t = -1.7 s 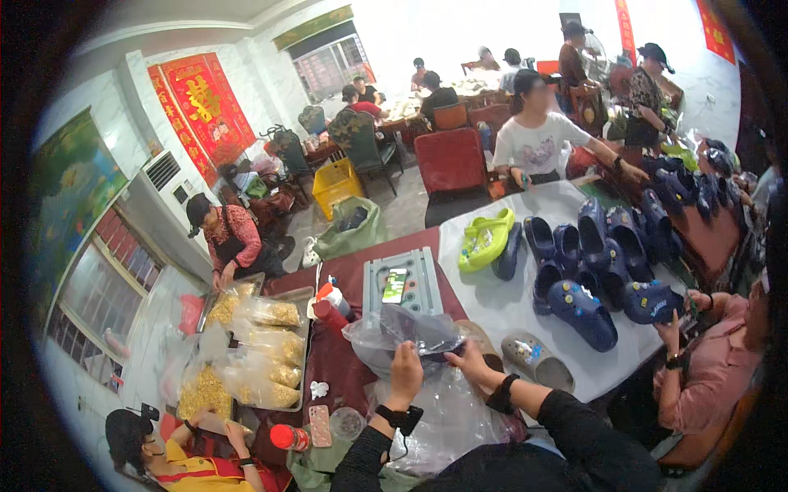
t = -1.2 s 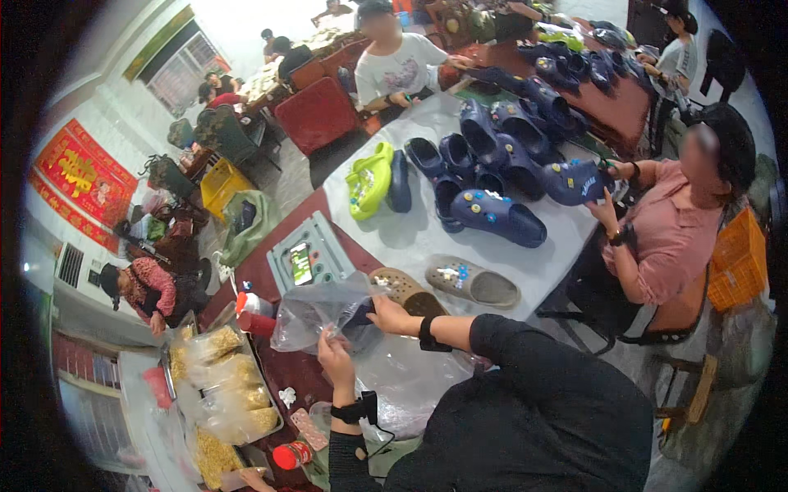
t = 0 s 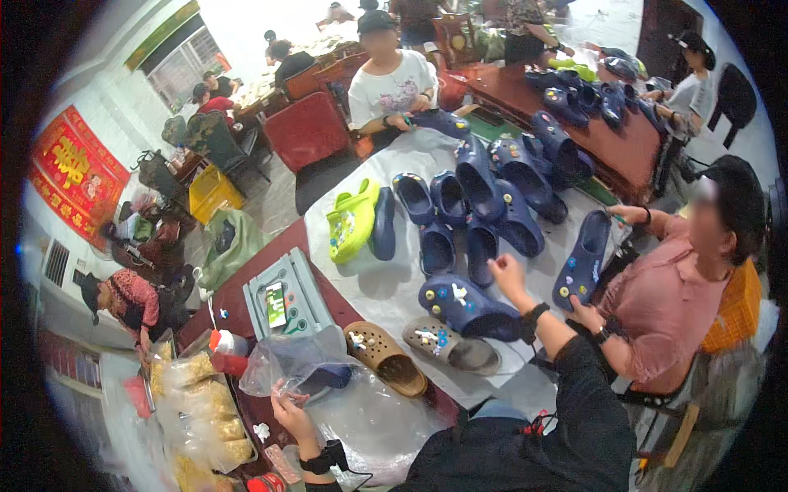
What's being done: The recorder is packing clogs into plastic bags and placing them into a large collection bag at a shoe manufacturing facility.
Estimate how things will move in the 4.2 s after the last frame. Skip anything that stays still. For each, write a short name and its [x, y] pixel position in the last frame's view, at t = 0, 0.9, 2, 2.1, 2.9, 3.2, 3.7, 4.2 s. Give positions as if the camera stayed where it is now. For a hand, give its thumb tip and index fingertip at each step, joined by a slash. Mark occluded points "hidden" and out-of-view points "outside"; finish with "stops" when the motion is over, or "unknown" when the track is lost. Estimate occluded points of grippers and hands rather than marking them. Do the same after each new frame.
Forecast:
clear plastic bag: [295, 365] [287, 371] [278, 388] [278, 389] [282, 390] [289, 388] [288, 389] [287, 398]
navy clog: [315, 371] [306, 367] [280, 375] [281, 376] [283, 379] [280, 385] [276, 397] [276, 407]
navy clog with white charms: [479, 178] [468, 205] [380, 403] [381, 404] [352, 400] [320, 392] [294, 392] [294, 400]
left hand: [281, 394]/[279, 382] [315, 392]/[302, 385] [312, 398]/[299, 388] [311, 399]/[298, 388] [323, 401]/[307, 393] [332, 405]/[315, 394] [321, 419]/[313, 405] [313, 414]/[305, 408]
right hand: [487, 263]/[496, 266] [519, 233]/[515, 224] [448, 389]/[442, 370] [449, 389]/[443, 371] [396, 388]/[396, 371] [357, 396]/[364, 375] [350, 418]/[329, 385] [338, 427]/[316, 391]

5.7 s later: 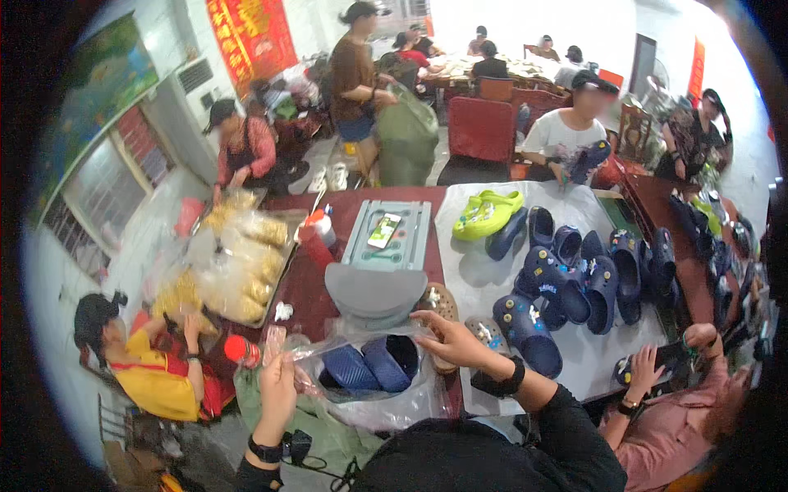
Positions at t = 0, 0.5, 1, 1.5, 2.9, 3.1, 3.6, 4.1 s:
clear plastic bag: [359, 367] [333, 426] [358, 417] [306, 456] [277, 422] [279, 423] [313, 414] [328, 454]
navy clog: [348, 369] [316, 443] [345, 423] [298, 458] [275, 430] [280, 431] [315, 423] [327, 462]
navy clog with white charms: [390, 362] [337, 429] [363, 415] [310, 452] [280, 418] [281, 418] [315, 408] [332, 444]
large green woven sack: [314, 430] [314, 430] [288, 414] [288, 405] [287, 430] [289, 430] [285, 429] [266, 425]
left hand: [286, 355]/[302, 357] [276, 442]/[287, 434] [314, 431]/[301, 407] [309, 414]/[305, 399] [296, 462]/[289, 453] [282, 450]/[281, 448] [295, 470]/[295, 470] [274, 488]/[276, 487]
right hand: [421, 338]/[415, 323] [375, 376]/[372, 376] [377, 376]/[382, 381] [319, 423]/[331, 434] [249, 395]/[252, 397] [253, 397]/[256, 398] [286, 399]/[286, 400] [310, 436]/[309, 433]

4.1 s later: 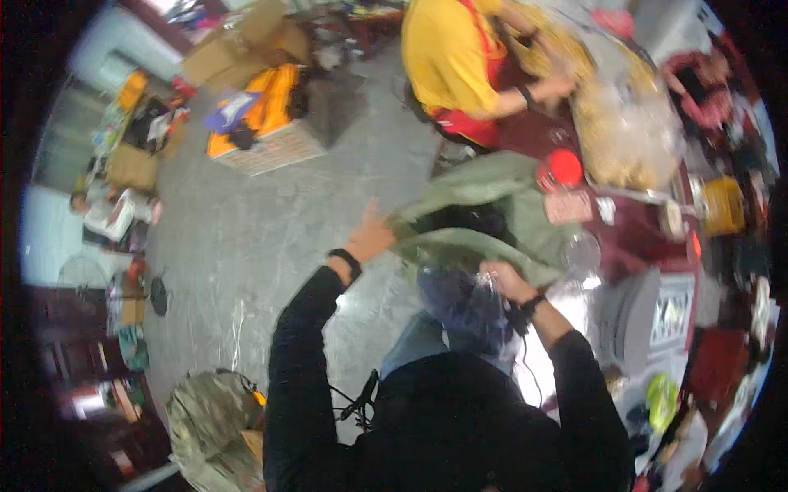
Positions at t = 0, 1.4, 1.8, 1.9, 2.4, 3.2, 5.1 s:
clear plastic bag: [465, 305] [493, 279] [458, 285] [457, 271] hidden hidden hidden
navy clog: [453, 305] [483, 280] [456, 290] [457, 278] hidden hidden hidden
navy clog with white charms: [480, 310] [505, 281] [470, 300] [468, 294] hidden hidden hidden
large green woven sack: [480, 221] [500, 226] [498, 230] [505, 233] [498, 242] [535, 268] [535, 268]
left hand: [387, 238]/[388, 238] [410, 265]/[434, 271] [401, 266]/[414, 269] [399, 260]/[413, 260] [407, 250]/[415, 253] [364, 213]/[360, 207] [474, 223]/[473, 222]
right hand: [482, 279]/[486, 280] [505, 257]/[512, 267] [451, 246]/[450, 249] [457, 253]/[461, 242] [490, 321]/[485, 314] [509, 343]/[520, 334] [545, 403]/[551, 395]

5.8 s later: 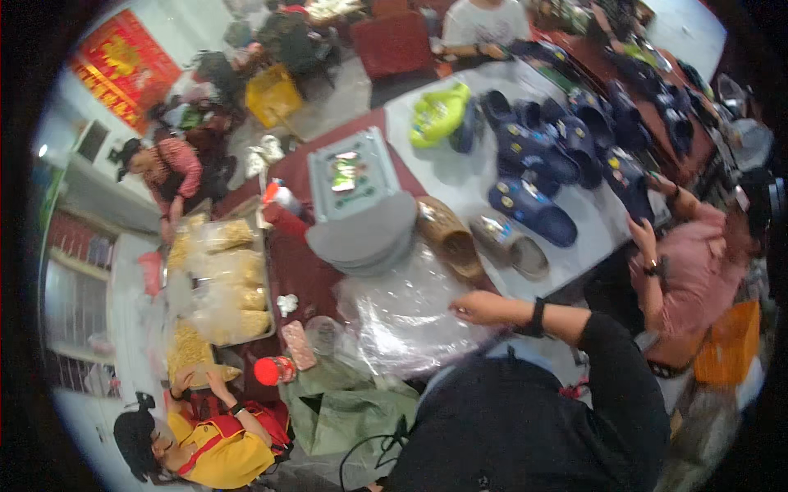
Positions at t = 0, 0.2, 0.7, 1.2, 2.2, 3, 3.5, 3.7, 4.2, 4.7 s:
clear plastic bag: [404, 310] [404, 310] [404, 310] [404, 310] [407, 303] [410, 301] [418, 312] [416, 309] [410, 316] [411, 324]
navy clog with yellow heart charm: [628, 182] [628, 182] [628, 182] [628, 182] [628, 182] [628, 182] [628, 182] [628, 182] [527, 184] [520, 353]
left hand: [338, 389]/[340, 387] [361, 383]/[363, 381] [388, 416]/[388, 412] [406, 361]/[403, 337] [398, 342]/[408, 331] [418, 344]/[417, 345] [447, 353]/[443, 351] [445, 360]/[441, 353] [429, 359]/[419, 345] [419, 334]/[418, 319]
right hand: [457, 316]/[453, 310] [466, 312]/[461, 307] [480, 313]/[474, 304] [446, 348]/[427, 337] [443, 324]/[444, 321] [466, 322]/[465, 319] [513, 259]/[514, 249] [553, 196]/[562, 192] [573, 201]/[567, 194] [559, 324]/[552, 324]

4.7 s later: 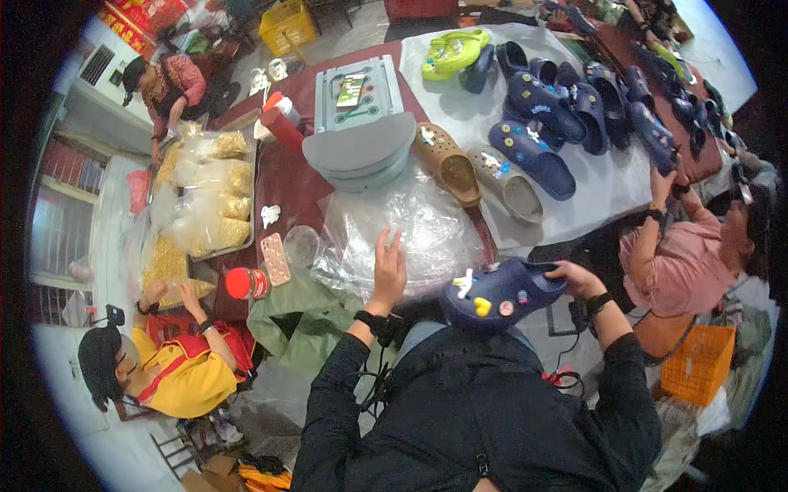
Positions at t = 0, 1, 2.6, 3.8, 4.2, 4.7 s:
clear plastic bag: [396, 240] [387, 245] [391, 250] [413, 210] [404, 232] [415, 238]
navy clog with yellow heart charm: [502, 294] [502, 273] [458, 349] [417, 344] [407, 279] [406, 265]
left hand: [402, 253]/[404, 236] [404, 276]/[420, 249] [446, 260]/[446, 236] [431, 274]/[417, 240] [410, 271]/[398, 248] [410, 278]/[387, 248]
right hand: [546, 273]/[538, 272] [534, 277]/[528, 277] [511, 286]/[515, 264] [446, 246]/[456, 224] [409, 284]/[431, 246] [403, 302]/[410, 256]

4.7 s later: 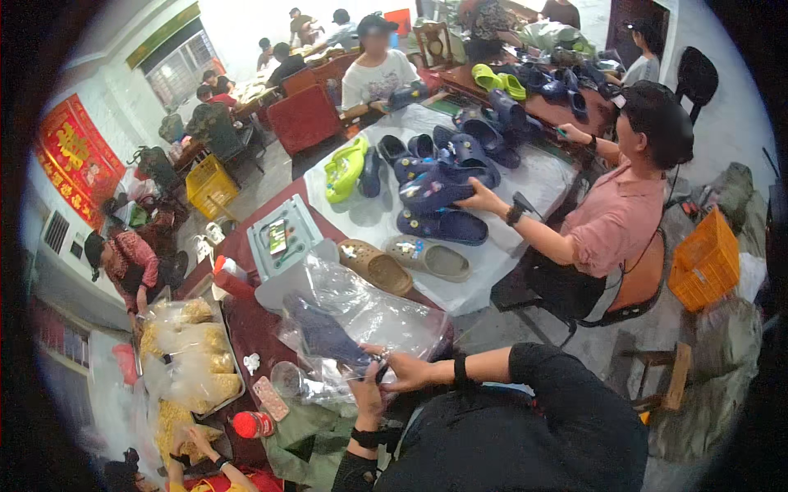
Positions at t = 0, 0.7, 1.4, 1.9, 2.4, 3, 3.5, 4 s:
clear plastic bag: [355, 326] [349, 251] [340, 240] [317, 265] [329, 273] [325, 279] [319, 291] [381, 354]
navy clog with yellow heart charm: [327, 335] [333, 267] [318, 249] [298, 277] [303, 283] [305, 287] [306, 302] [392, 355]
navy clog with round charms: [472, 157] [472, 157] [467, 159] [470, 141] [432, 306] [354, 290] [326, 280] [371, 350]
left hand: [375, 362]/[348, 348] [371, 309]/[357, 299] [347, 277]/[340, 279] [344, 298]/[324, 300] [336, 301]/[322, 301] [349, 315]/[326, 304] [313, 330]/[298, 325] [348, 400]/[348, 387]
right hand: [380, 384]/[365, 344] [414, 288]/[402, 249] [482, 183]/[494, 173] [491, 169]/[495, 153] [466, 302]/[460, 313] [375, 307]/[371, 314] [355, 278]/[349, 251] [382, 313]/[378, 300]

